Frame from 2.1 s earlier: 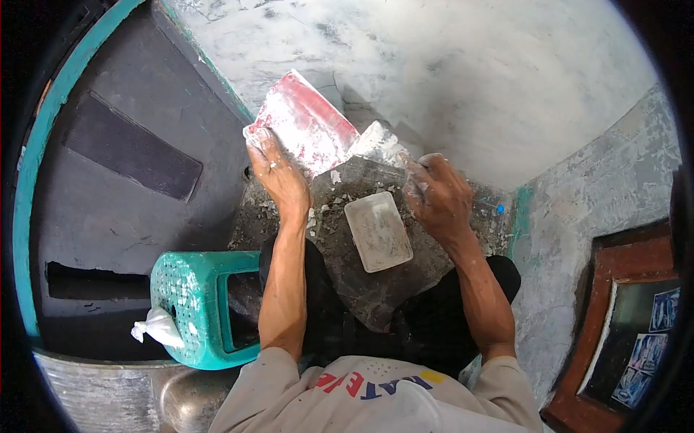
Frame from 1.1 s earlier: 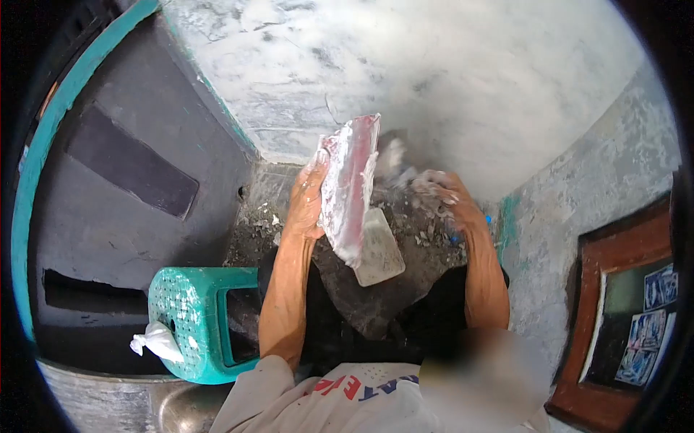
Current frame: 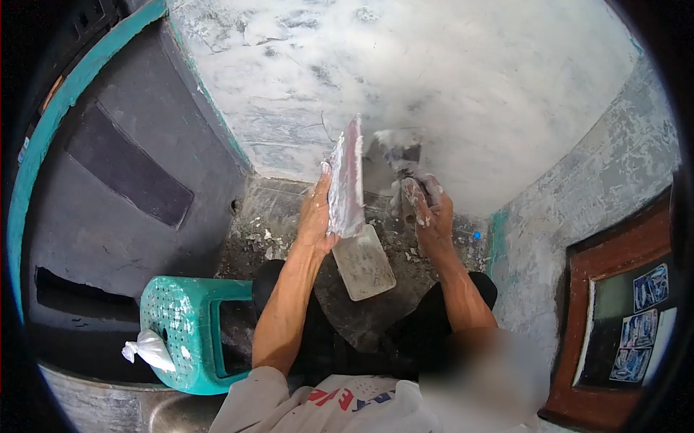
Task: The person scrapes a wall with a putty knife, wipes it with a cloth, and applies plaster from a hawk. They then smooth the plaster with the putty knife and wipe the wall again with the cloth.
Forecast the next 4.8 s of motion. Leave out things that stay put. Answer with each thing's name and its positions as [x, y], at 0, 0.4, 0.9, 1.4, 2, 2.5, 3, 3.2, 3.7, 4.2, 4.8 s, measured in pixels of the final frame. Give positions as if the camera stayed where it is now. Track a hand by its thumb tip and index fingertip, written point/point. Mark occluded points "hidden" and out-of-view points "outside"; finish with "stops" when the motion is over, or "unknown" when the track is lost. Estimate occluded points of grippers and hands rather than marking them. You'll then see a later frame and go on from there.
red plaster-covered plastic spreader (hawk): [347, 181] [365, 187] [357, 186] [290, 155] [375, 193] [387, 208] [392, 207] [398, 208] [396, 213] [396, 211] [398, 217]
metal putty knife: [402, 160] [400, 200] [389, 202] [369, 178] [416, 154] [538, 91] hidden hidden [609, 42] hidden hidden
left hand: [329, 166]/[349, 166] [339, 175]/[359, 173] [328, 171]/[347, 167] [257, 169]/[261, 158] [352, 206]/[353, 188] [370, 211]/[359, 190] [374, 210]/[361, 190] [380, 211]/[369, 191] [379, 214]/[366, 193] [381, 213]/[367, 193] [382, 218]/[370, 197]
right hand: [409, 189]/[400, 182] [390, 212]/[391, 189] [380, 212]/[383, 193] [403, 215]/[389, 182] [432, 193]/[433, 167] [538, 124]/[549, 105] [616, 46]/[624, 45] [606, 31]/[613, 33] [607, 56]/[609, 63] unknown

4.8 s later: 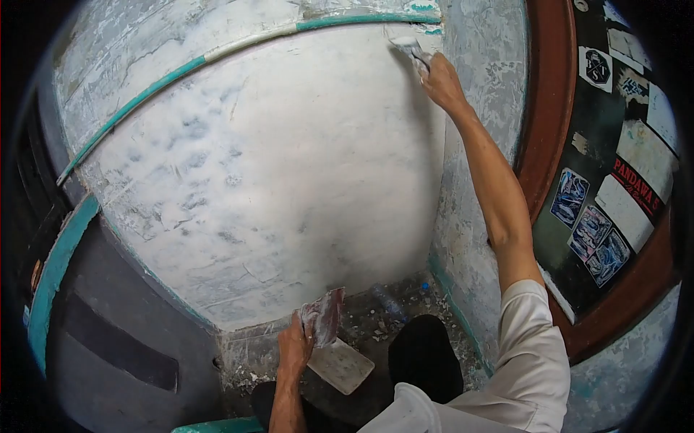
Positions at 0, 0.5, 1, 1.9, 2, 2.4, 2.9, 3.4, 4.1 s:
red plaster-covered plastic spreader (hawk): [323, 316] [325, 316] [329, 316] [330, 317] [330, 315] [333, 315] [329, 314] [329, 316] [309, 308]
metal putty knife: [412, 51] [397, 37] [402, 69] [439, 70] [439, 61] [429, 80] [421, 90] [413, 83] [402, 144]
left hand: [312, 323]/[296, 312] [314, 323]/[299, 309] [316, 325]/[302, 310] [318, 322]/[304, 311] [318, 321]/[304, 310] [320, 323]/[307, 311] [316, 323]/[303, 309] [315, 323]/[301, 309] [290, 309]/[283, 301]
right hand: [420, 67]/[423, 60] [397, 52]/[404, 46] [407, 76]/[409, 72] [438, 80]/[441, 76] [438, 70]/[443, 67] [432, 87]/[438, 90] [424, 95]/[429, 98] [416, 92]/[419, 89] [409, 156]/[410, 146]

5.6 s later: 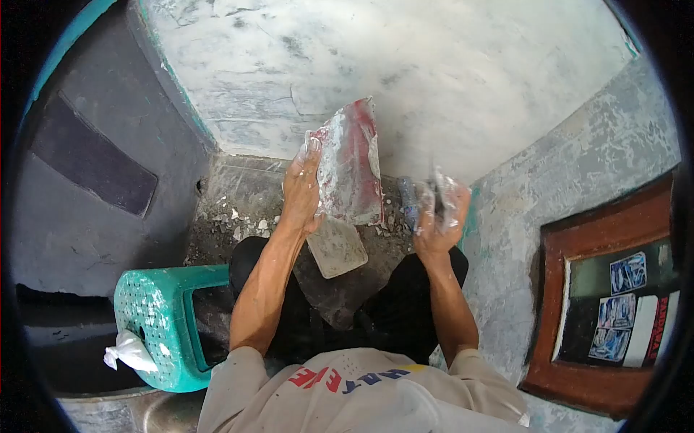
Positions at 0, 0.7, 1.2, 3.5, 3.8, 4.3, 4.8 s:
red plaster-covered plastic spreader (hawk): [347, 165] [358, 195] [317, 136] [388, 166] stops
metal putty knife: [440, 193] [398, 214] [407, 185] hidden hidden hidden hidden
left hand: [316, 147]/[331, 140] [326, 161]/[334, 148] [285, 158]/[279, 146] [370, 168]/[363, 155] [374, 165]/[363, 154] stops
right hand: [426, 195]/[432, 174] [406, 213]/[398, 209] [421, 228]/[424, 203] unknown

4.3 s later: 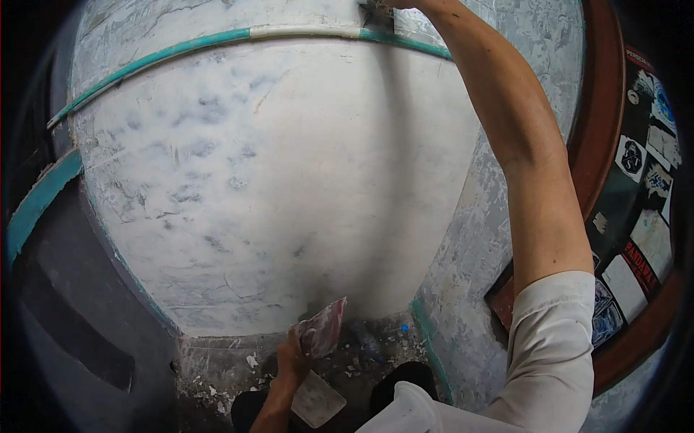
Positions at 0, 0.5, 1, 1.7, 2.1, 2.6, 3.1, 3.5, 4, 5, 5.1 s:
red plaster-covered plastic spreader (hawk): [322, 329] [317, 329] [323, 330] [314, 331] [320, 332] [317, 333] [315, 332] [315, 332] [312, 334] [256, 320] [256, 321]
metal putty knife: [378, 15] [393, 8] [391, 13] [379, 16] [439, 31] [382, 14] [456, 24] [432, 34] outside [347, 342] [349, 343]
left hand: [309, 334]/[298, 326] [307, 334]/[296, 326] [310, 335]/[298, 325] [305, 336]/[294, 325] [309, 336]/[298, 325] [306, 335]/[296, 327] [305, 336]/[293, 327] [304, 335]/[293, 327] [302, 334]/[289, 323] [233, 330]/[241, 326] [233, 330]/[240, 325]
right hand: outside outside outside [394, 13]/[412, 6] [455, 31]/[465, 26] [408, 8]/[416, 2] [467, 25]/[477, 20] [441, 29]/[455, 27] outside [353, 341]/[345, 351] [353, 342]/[345, 353]

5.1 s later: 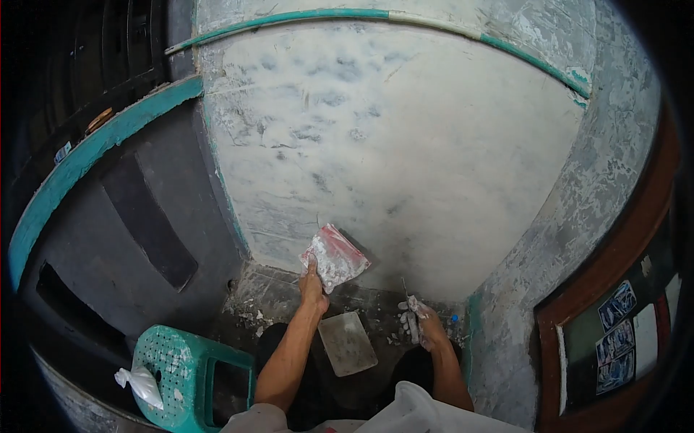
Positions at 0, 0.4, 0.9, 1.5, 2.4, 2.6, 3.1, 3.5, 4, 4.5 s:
red plaster-covered plastic spreader (hawk): [336, 257] [342, 257] [296, 247] [333, 244] [308, 57] [303, 55] [354, 64] [440, 61] [297, 54] [284, 69]
metal putty knife: [410, 300] [412, 292] [379, 329] hidden hidden hidden hidden hidden hidden hidden
left hand: [313, 258]/[320, 257] [324, 261]/[326, 258] [286, 255]/[286, 254] [322, 262]/[325, 260] [320, 260]/[338, 259] [324, 259]/[341, 259] [319, 259]/[336, 258] [332, 261]/[346, 261] [333, 265]/[346, 265] [337, 265]/[347, 265]
right hand: [414, 300]/[402, 308] [417, 302]/[409, 302] [392, 333]/[393, 326] [338, 289]/[345, 273] [307, 75]/[301, 60] [292, 77]/[289, 65] [355, 79]/[354, 56] [421, 60]/[432, 52] [267, 58]/[269, 41] [275, 90]/[266, 72]

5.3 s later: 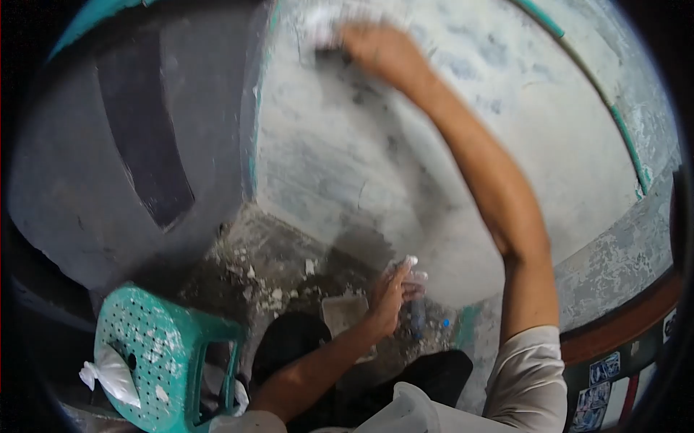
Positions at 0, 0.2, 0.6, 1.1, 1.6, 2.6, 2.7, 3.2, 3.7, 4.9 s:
red plaster-covered plastic spreader (hawk): [342, 27] [392, 46] [475, 94] [535, 148] [542, 257] [385, 274] [387, 271] [447, 299] [441, 327] [466, 315]
metal putty knife: hidden hidden hidden [363, 343] [363, 343] [414, 294] [418, 308] [452, 323] [414, 354] [340, 308]
left hand: [408, 262]/[414, 264] [414, 266]/[418, 270] [387, 257]/[394, 254] [384, 248]/[378, 235] [383, 250]/[383, 243] [392, 262]/[392, 255] [394, 261]/[395, 257] [451, 316]/[449, 299] [420, 338]/[414, 334] [347, 318]/[353, 313]
right hand: [352, 49]/[340, 34] [366, 20]/[367, 4] [429, 289]/[425, 281] [525, 172]/[532, 152] [537, 267]/[543, 254] [421, 311]/[419, 307] [413, 322]/[415, 315] [461, 307]/[461, 297] [452, 336]/[448, 328] [479, 324]/[477, 314]

